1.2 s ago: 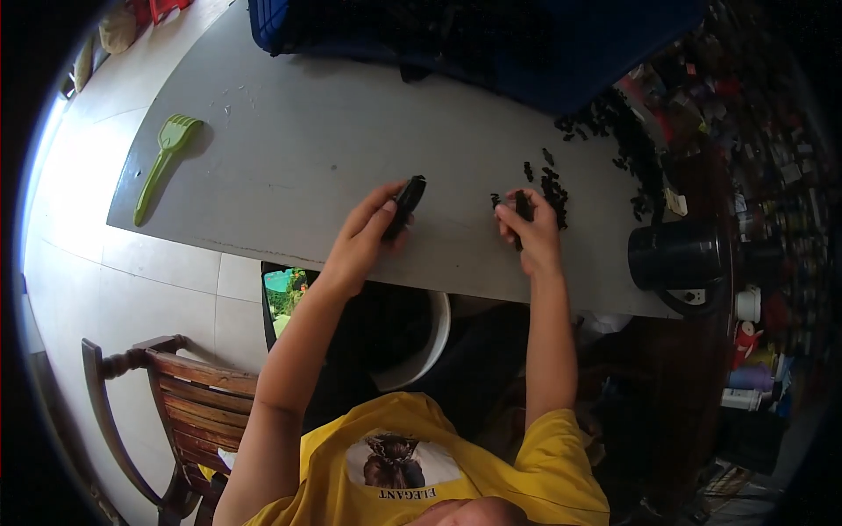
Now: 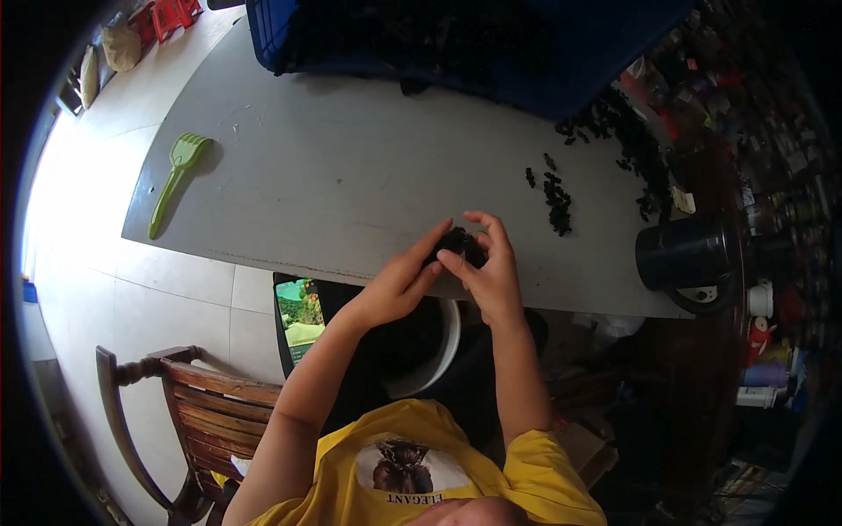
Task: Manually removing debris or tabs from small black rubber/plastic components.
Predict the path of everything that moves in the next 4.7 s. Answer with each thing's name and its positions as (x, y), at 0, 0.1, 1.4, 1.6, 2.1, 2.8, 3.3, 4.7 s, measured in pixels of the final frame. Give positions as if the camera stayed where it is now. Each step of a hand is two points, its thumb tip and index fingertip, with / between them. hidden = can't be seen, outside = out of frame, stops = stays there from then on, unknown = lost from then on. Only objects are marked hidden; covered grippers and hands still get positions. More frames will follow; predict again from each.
bunch of black plastic components: hidden hidden (416, 45) (422, 59) (415, 93) (425, 158) (418, 154) (405, 162)
left hand: (435, 266)/(445, 218) (436, 272)/(453, 226) (392, 29)/(365, 2) (403, 33)/(376, 5) (409, 58)/(394, 29) (415, 152)/(414, 105) (457, 254)/(486, 215) (394, 299)/(408, 276)
right hand: (444, 252)/(455, 233) (444, 251)/(456, 233) (441, 24)/(470, 26) (431, 26)/(458, 26) (423, 49)/(428, 50) (464, 148)/(465, 122) (503, 180)/(512, 161) (498, 246)/(504, 245)

